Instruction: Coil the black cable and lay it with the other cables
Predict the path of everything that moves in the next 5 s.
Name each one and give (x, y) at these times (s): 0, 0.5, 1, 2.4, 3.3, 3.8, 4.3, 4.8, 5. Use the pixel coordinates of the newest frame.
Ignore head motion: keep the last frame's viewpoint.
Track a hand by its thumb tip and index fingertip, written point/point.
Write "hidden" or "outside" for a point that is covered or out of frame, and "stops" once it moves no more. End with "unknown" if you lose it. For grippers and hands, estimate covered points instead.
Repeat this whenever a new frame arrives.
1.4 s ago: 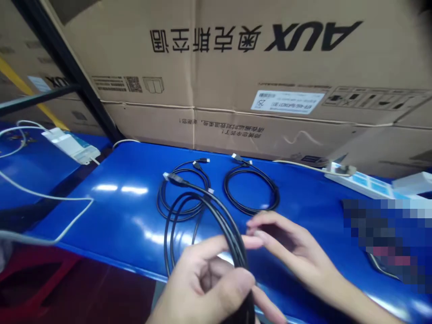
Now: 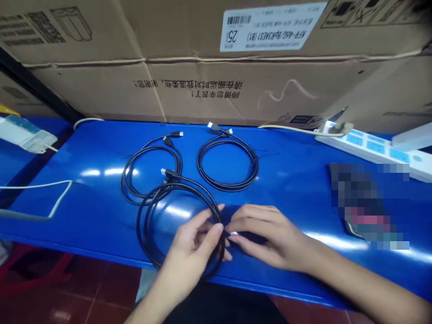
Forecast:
left hand: (224, 223)/(225, 206) (225, 223)/(228, 211) (223, 223)/(229, 212) (220, 227)/(217, 209) (220, 224)/(213, 206) (222, 227)/(217, 210) stops
right hand: (233, 238)/(227, 236) (228, 239)/(229, 240) (229, 228)/(231, 240) (231, 231)/(226, 236) (231, 242)/(228, 237) (231, 237)/(226, 232) (237, 227)/(226, 234) (228, 241)/(227, 251) (228, 241)/(225, 240)

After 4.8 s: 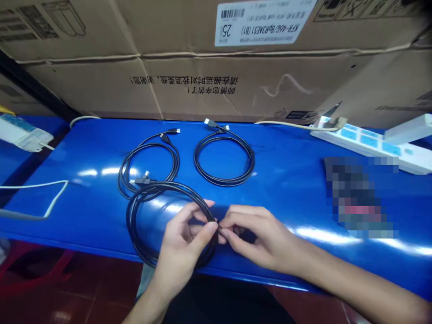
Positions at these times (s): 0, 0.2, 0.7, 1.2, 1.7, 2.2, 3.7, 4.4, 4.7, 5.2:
left hand: (217, 222)/(212, 204) (217, 220)/(211, 204) (221, 219)/(216, 203) (222, 222)/(218, 205) (218, 222)/(213, 207) (217, 221)/(215, 205) (217, 220)/(215, 205) (215, 216)/(210, 203) (213, 215)/(210, 203) (205, 215)/(209, 202)
right hand: (224, 233)/(223, 243) (224, 234)/(221, 234) (231, 228)/(226, 223) (227, 219)/(224, 232) (231, 219)/(222, 217) (229, 230)/(223, 224) (227, 227)/(219, 227) (228, 233)/(222, 237) (231, 222)/(227, 228) (240, 202)/(237, 206)

